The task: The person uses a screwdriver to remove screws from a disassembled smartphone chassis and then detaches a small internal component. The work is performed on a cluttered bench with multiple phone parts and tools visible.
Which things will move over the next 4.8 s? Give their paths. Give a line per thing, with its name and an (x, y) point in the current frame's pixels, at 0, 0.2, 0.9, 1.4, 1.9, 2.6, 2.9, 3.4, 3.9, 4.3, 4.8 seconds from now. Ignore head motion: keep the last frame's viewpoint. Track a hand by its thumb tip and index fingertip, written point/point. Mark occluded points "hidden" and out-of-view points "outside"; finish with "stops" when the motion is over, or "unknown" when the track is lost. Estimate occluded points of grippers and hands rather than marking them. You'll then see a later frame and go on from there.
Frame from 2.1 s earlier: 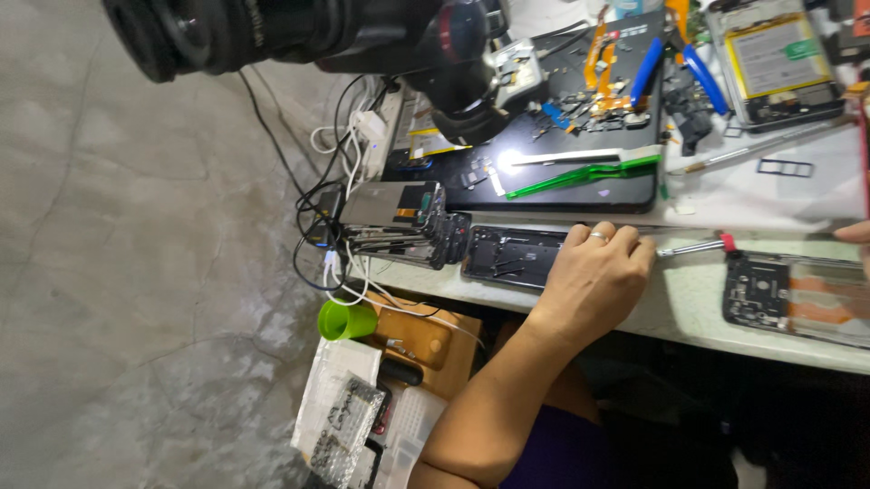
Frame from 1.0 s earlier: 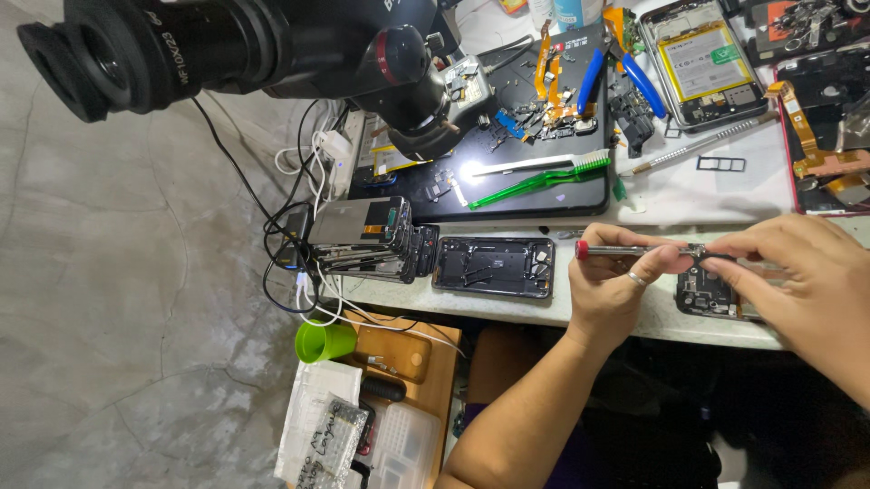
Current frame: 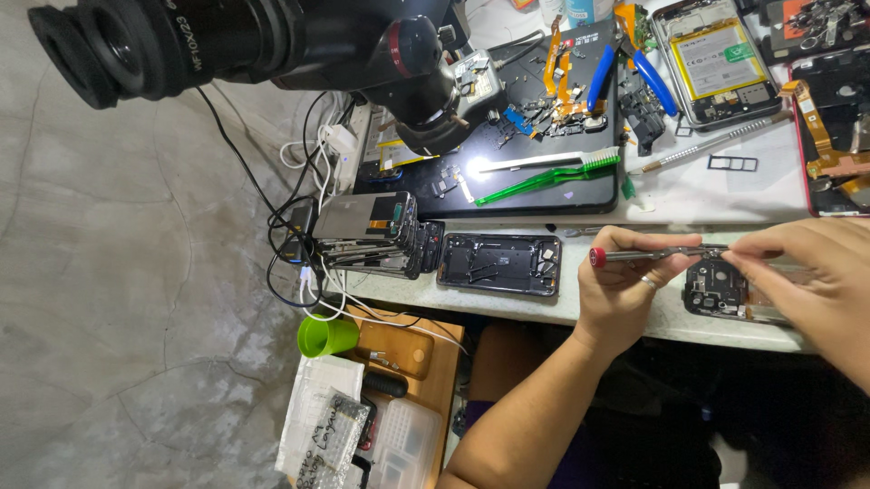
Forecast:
precision screwdriver with red cap: (655, 254) (653, 254) (656, 254) (642, 244) (637, 243) (661, 229) (668, 229) (677, 232) (679, 214) (729, 214) (736, 218)
left hand: (679, 257)/(658, 250) (679, 258)/(658, 250) (680, 259)/(661, 250) (655, 244)/(645, 240) (643, 244)/(637, 231) (664, 240)/(599, 212) (677, 239)/(616, 211) (685, 243)/(628, 210) (694, 226)/(644, 190) (741, 226)/(726, 187) (749, 228)/(737, 190)
right hand: (729, 264)/(737, 255) (725, 268)/(731, 251) (732, 264)/(736, 250) (755, 245)/(753, 243) (770, 240)/(768, 237) (756, 247)/(744, 245) (751, 255)/(740, 250) (750, 258)/(740, 255) (787, 239)/(778, 230) (766, 268)/(775, 250) (766, 266)/(773, 251)

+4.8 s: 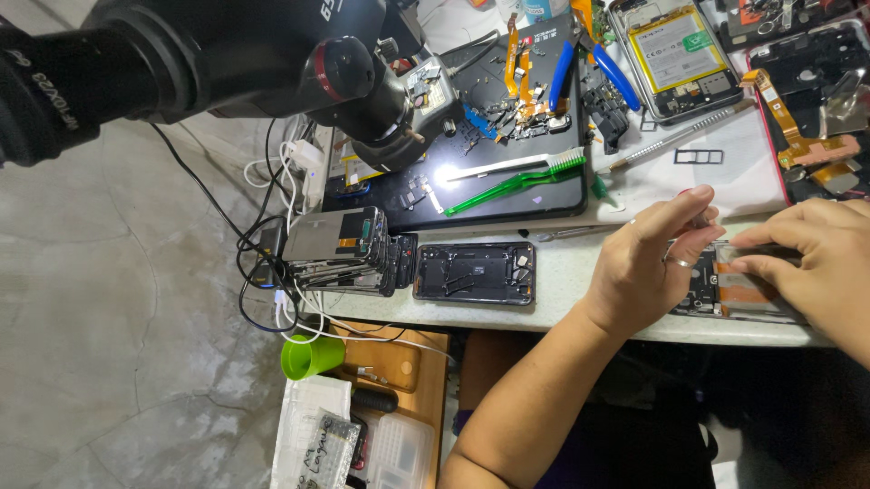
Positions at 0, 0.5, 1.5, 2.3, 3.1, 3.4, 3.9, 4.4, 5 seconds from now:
precision screwdriver with red cap: (700, 223) (709, 222) hidden hidden hidden hidden (651, 200) stops
left hand: (716, 231)/(699, 196) (719, 237)/(710, 199) (739, 228)/(755, 195) (736, 237)/(755, 203) (725, 230)/(748, 198) (733, 234)/(749, 199) (653, 196)/(601, 171) (639, 194)/(588, 174) (639, 197)/(592, 175)
right hand: (742, 260)/(748, 243) (726, 262)/(742, 242) (742, 267)/(744, 244) (744, 261)/(745, 247) (744, 259)/(738, 239) (745, 257)/(740, 237) (740, 250)/(737, 238) (732, 246)/(739, 231) (727, 245)/(731, 228)

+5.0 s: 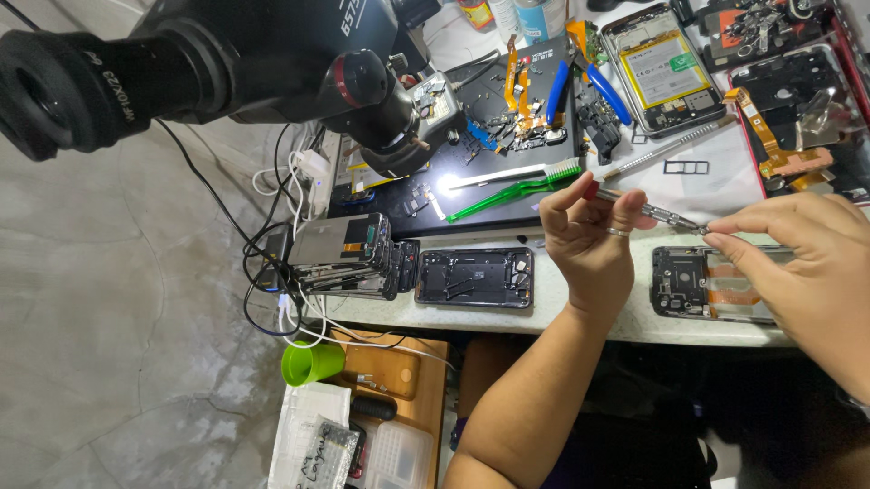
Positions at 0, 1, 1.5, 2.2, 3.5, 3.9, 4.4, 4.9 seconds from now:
left hand: (637, 201)/(592, 180) (632, 198)/(591, 175) (632, 199)/(591, 176) (601, 200)/(568, 179) (613, 208)/(571, 190) (630, 213)/(582, 197) (641, 205)/(585, 183) (640, 202)/(584, 179)
right hand: (719, 246)/(722, 230) (721, 234)/(722, 228) (719, 237)/(724, 233) (750, 225)/(743, 228) (731, 227)/(725, 223) (733, 221)/(727, 221) (725, 229)/(718, 225) (722, 230)/(718, 221)

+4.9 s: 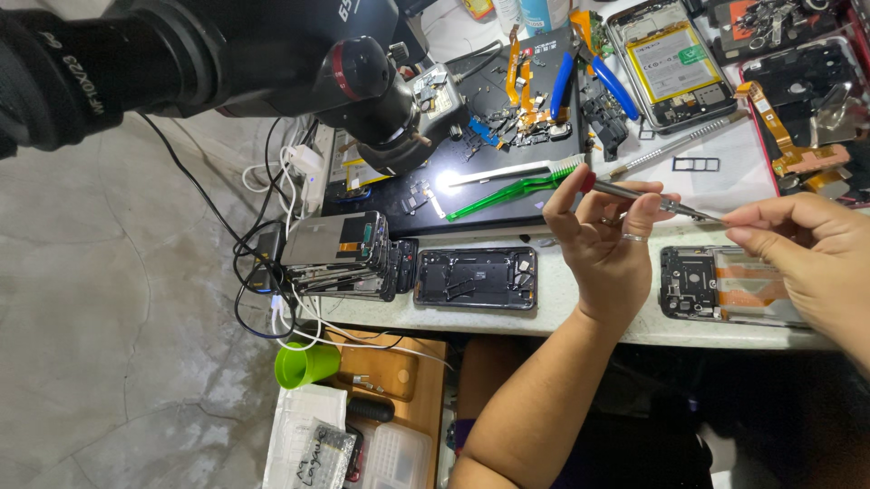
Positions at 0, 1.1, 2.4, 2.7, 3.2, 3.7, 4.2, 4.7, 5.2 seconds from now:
precision screwdriver with red cap: (655, 201) (652, 218) (686, 225) (683, 230) (679, 228) (682, 223) (681, 231) (685, 220) (679, 231)
left hand: (655, 202)/(595, 178) (661, 218)/(645, 186) (686, 227)/(686, 195) (684, 228)/(692, 200) (689, 230)/(690, 201) (686, 223)/(694, 197) (689, 221)/(701, 196) (689, 227)/(696, 201) (694, 226)/(696, 202)
right hand: (737, 231)/(732, 222) (693, 285)/(707, 261) (694, 289)/(706, 260) (687, 306)/(708, 258) (685, 305)/(696, 254) (687, 307)/(704, 265) (685, 309)/(692, 263) (689, 308)/(698, 261) (689, 305)/(706, 265)

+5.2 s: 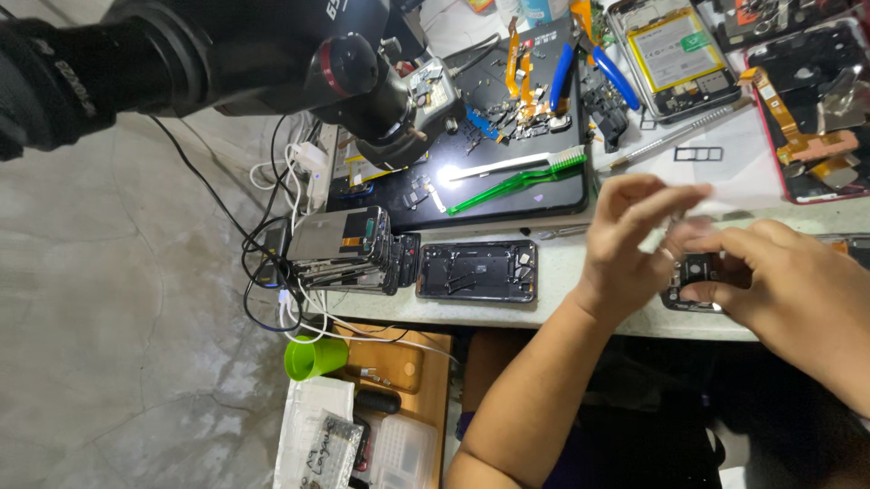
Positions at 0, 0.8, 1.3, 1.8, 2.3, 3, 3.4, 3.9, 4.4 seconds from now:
precision screwdriver with red cap: (674, 221) (673, 217) (628, 207) (612, 204) (634, 212) (644, 214) stops
smartphone chassis with orange strips: (772, 273) (773, 275) (764, 274) (755, 266) stops
left hand: (690, 217)/(691, 192) (680, 215)/(683, 190) (640, 209)/(606, 183) (599, 199)/(548, 179) (623, 204)/(574, 181) (635, 211)/(588, 183) (642, 211)/(592, 184) (635, 209)/(586, 182) (633, 207)/(585, 180)
right hand: (689, 297)/(707, 256) (685, 296)/(691, 249) (678, 294)/(694, 248) (687, 271)/(703, 238) (707, 242)/(708, 216) (714, 244)/(710, 233) (718, 237)/(718, 227) (715, 241)/(716, 224) (714, 244)/(717, 229)

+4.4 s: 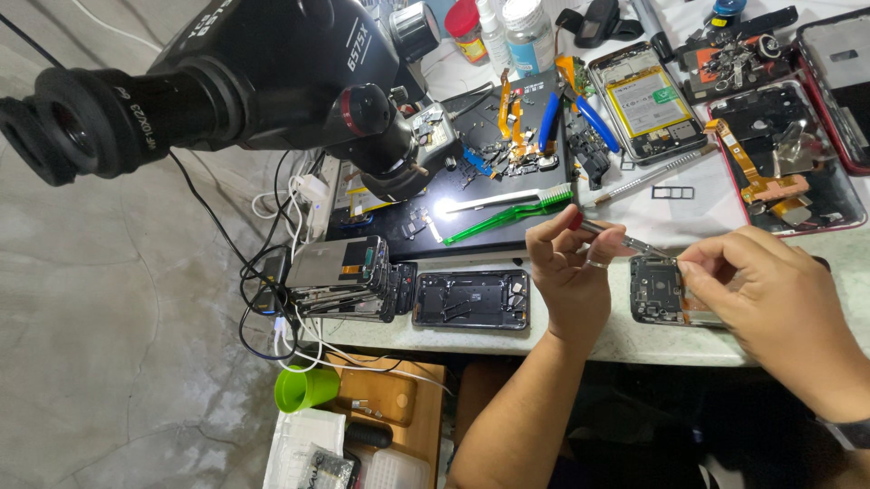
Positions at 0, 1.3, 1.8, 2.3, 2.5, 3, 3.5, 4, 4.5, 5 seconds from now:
precision screwdriver with red cap: (627, 240) (617, 238) (615, 238) (612, 242) (611, 241) (614, 242) (622, 243) (624, 237) (598, 238) (594, 295)
left hand: (618, 237)/(574, 212) (584, 227)/(551, 209) (585, 229)/(554, 209) (586, 237)/(549, 214) (586, 238)/(549, 215) (592, 238)/(551, 218) (602, 242)/(555, 221) (620, 245)/(558, 214) (598, 249)/(541, 221) (600, 298)/(562, 272)
right hand: (691, 272)/(694, 258) (710, 253)/(697, 258) (702, 268)/(714, 258) (710, 266)/(715, 239) (710, 266)/(714, 238) (709, 264)/(716, 237) (716, 257)/(729, 236) (718, 253)/(725, 232) (724, 253)/(737, 239) (667, 330)/(661, 309)

